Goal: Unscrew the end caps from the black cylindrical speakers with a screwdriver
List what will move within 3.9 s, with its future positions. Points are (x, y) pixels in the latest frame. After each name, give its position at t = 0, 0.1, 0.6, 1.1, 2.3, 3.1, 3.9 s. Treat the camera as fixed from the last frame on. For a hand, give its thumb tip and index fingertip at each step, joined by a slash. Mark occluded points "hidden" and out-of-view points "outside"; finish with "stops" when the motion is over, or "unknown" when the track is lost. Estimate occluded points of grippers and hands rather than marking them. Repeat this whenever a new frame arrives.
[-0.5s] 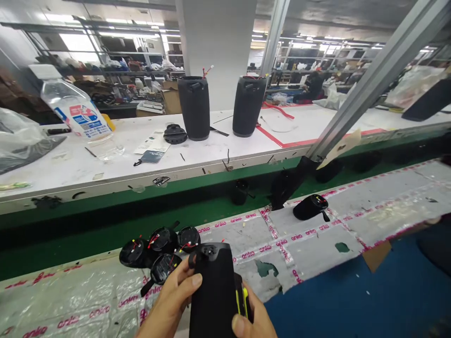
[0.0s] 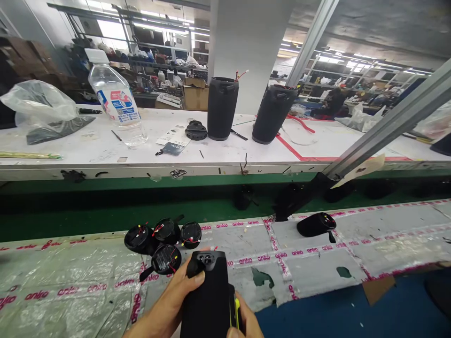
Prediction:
black cylindrical speaker: (206, 298) (201, 300) (203, 315) (202, 321) (204, 332) stops
yellow and black screwdriver: (244, 298) (244, 297) (245, 292) (249, 296) (242, 320) (240, 317) (237, 321)
left hand: (204, 271)/(210, 253) (199, 261)/(205, 252) (201, 277)/(214, 258) (218, 281)/(215, 268) (225, 289)/(224, 274) (224, 284)/(224, 274) (228, 290)/(225, 277)

